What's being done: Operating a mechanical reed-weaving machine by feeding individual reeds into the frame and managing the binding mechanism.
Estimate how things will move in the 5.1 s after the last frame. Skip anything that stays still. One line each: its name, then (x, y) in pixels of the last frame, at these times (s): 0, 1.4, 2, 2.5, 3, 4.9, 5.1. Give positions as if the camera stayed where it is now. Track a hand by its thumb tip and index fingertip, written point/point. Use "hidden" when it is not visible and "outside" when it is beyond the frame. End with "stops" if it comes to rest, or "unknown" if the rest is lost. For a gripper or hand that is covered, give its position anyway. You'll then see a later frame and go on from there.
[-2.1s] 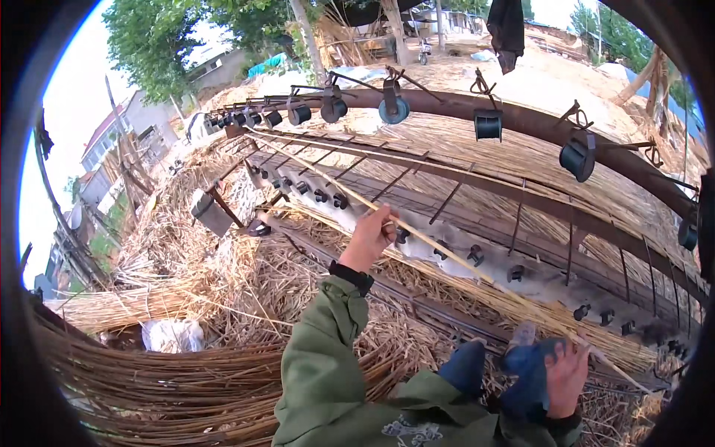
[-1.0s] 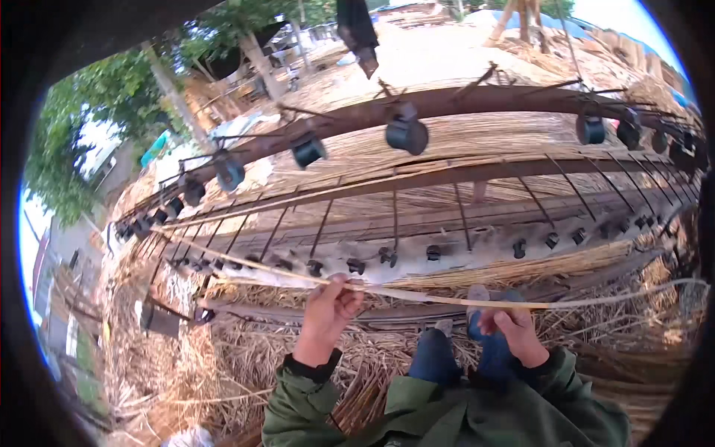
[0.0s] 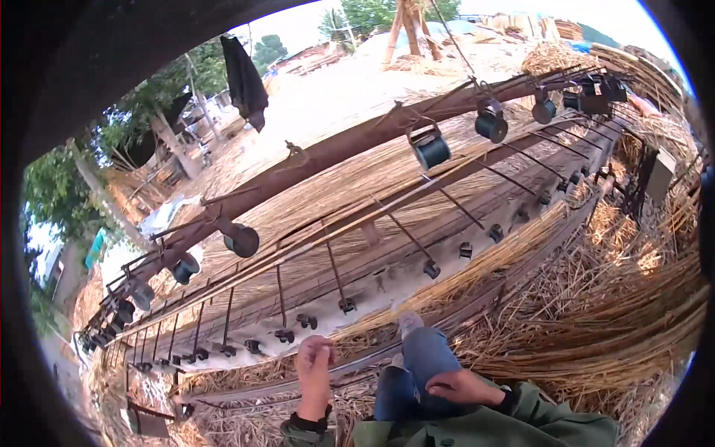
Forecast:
left hand: (321, 351)/(321, 345) (395, 400)/(394, 392) (358, 422)/(354, 415) outside unknown
right hand: (431, 390)/(427, 386) (427, 353)/(421, 350) (403, 340)/(398, 337) (398, 321)/(403, 322) (411, 299)/(417, 303) outside/(286, 441) (325, 426)/(318, 419)

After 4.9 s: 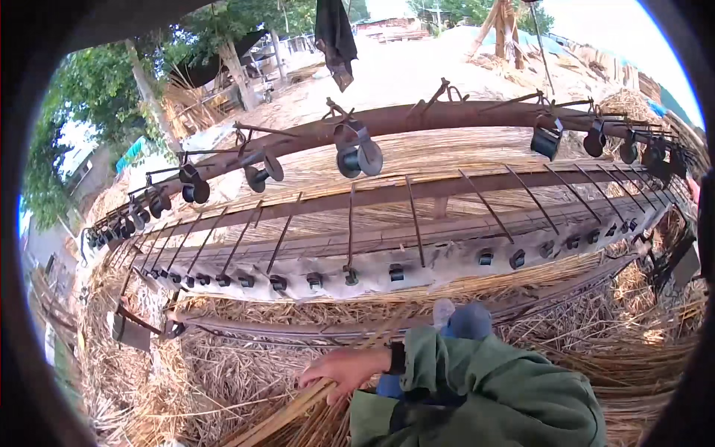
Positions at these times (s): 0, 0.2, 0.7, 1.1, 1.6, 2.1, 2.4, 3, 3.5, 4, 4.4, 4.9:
small bunch of reeds: (279, 419) (261, 429) (185, 321) (266, 353) (326, 380) (418, 362) (439, 355) (458, 337) (331, 375) (248, 404) (252, 405) (267, 417)
single thin reed: hidden hidden hidden hidden (364, 336) (451, 326) (523, 322) (506, 249) (415, 261) (259, 224) (259, 224) hidden
right hand: (333, 401)/(310, 383) (357, 378)/(351, 368) (429, 318)/(431, 307) (430, 358)/(430, 344) (446, 331)/(440, 322) (476, 331)/(475, 317) (571, 295)/(572, 285) (497, 278)/(500, 260) (481, 249)/(486, 239) (429, 223)/(425, 208) (422, 410)/(420, 399) (430, 394)/(429, 387)

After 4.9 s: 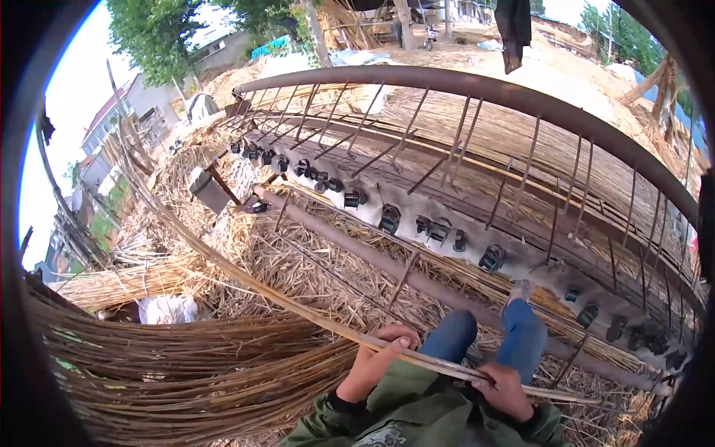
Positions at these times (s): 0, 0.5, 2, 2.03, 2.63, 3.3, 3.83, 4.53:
small bunch of reeds: (330, 324) (356, 332) (502, 371) (503, 372) (508, 366) (535, 354) (525, 346) (502, 361)
thin forked reed: hidden hidden (553, 366) (554, 368) (577, 357) (628, 314) (640, 313) (636, 308)
left hand: (406, 340)/(412, 338) (418, 351)/(421, 347) (416, 303)/(422, 293) (415, 300)/(420, 289) (436, 296)/(436, 279) (477, 283)/(479, 271) (430, 272)/(432, 249) (416, 265)/(414, 241)
right hand: (475, 381)/(478, 375) (480, 374)/(479, 370) (522, 365)/(530, 357) (526, 363)/(534, 356) (573, 364)/(578, 358) (618, 324)/(627, 313) (637, 323)/(644, 314) (633, 319)/(639, 310)

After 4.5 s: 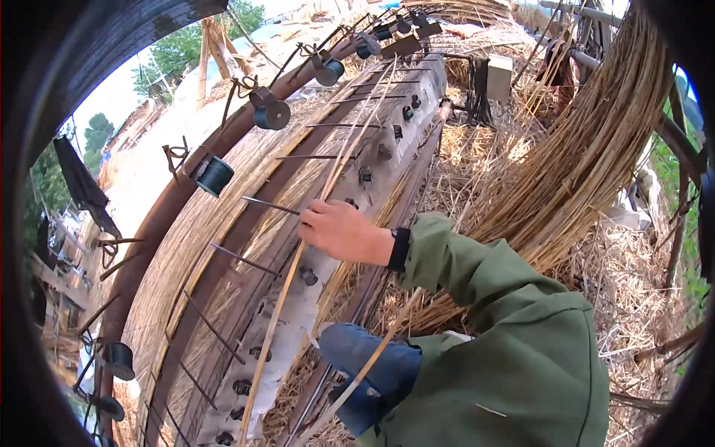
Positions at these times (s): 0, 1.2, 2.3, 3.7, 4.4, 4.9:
small bunch of reeds: (355, 382) outside (255, 337) outside outside outside
thin forked reed: (302, 246) (154, 407) stops
left hand: outside outside (345, 420)/(341, 420) outside outside/(208, 443) outside/(208, 445)
right hand: (319, 241)/(310, 232) (331, 399)/(321, 396) (240, 355)/(242, 342) (374, 229)/(364, 234) (300, 345)/(288, 347) (349, 313)/(338, 315)

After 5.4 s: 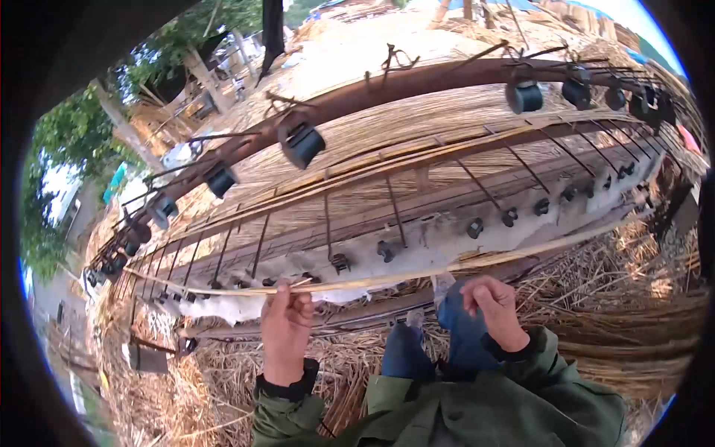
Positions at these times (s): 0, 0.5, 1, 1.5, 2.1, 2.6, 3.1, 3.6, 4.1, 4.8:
small bunch of reeds: (363, 283) (409, 161) (362, 191) stops
left hand: (280, 285)/(289, 284) (303, 203)/(308, 204) (444, 331)/(444, 345) (455, 345)/(451, 364) (452, 349)/(453, 351) (452, 361)/(461, 355) (452, 362)/(461, 355) (455, 360)/(464, 355) (450, 361)/(458, 350) (452, 362)/(450, 346)
right hand: (477, 288)/(465, 294) (525, 321)/(517, 326) (464, 337)/(458, 335) (461, 346)/(458, 352) (457, 355)/(460, 360) (459, 364)/(465, 370) (459, 366)/(466, 370) (460, 367)/(466, 370) stops

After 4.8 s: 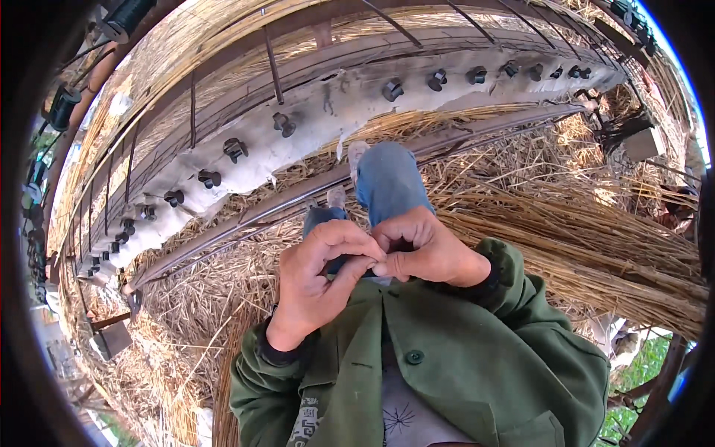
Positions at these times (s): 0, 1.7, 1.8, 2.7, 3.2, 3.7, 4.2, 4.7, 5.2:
left hand: (369, 257)/(361, 234) (362, 254)/(358, 231) (362, 254)/(357, 229) (355, 246)/(357, 227) (362, 266)/(367, 244) (336, 254)/(333, 232) (340, 272)/(339, 253) (337, 269)/(343, 255) (350, 264)/(352, 249)
right hand: (374, 270)/(387, 270) (362, 263)/(377, 262) (362, 263)/(377, 262) (358, 258)/(382, 252) (363, 284)/(391, 279) (407, 240)/(401, 241) (390, 241)/(385, 230) (389, 229)/(382, 222) (397, 222)/(391, 223)

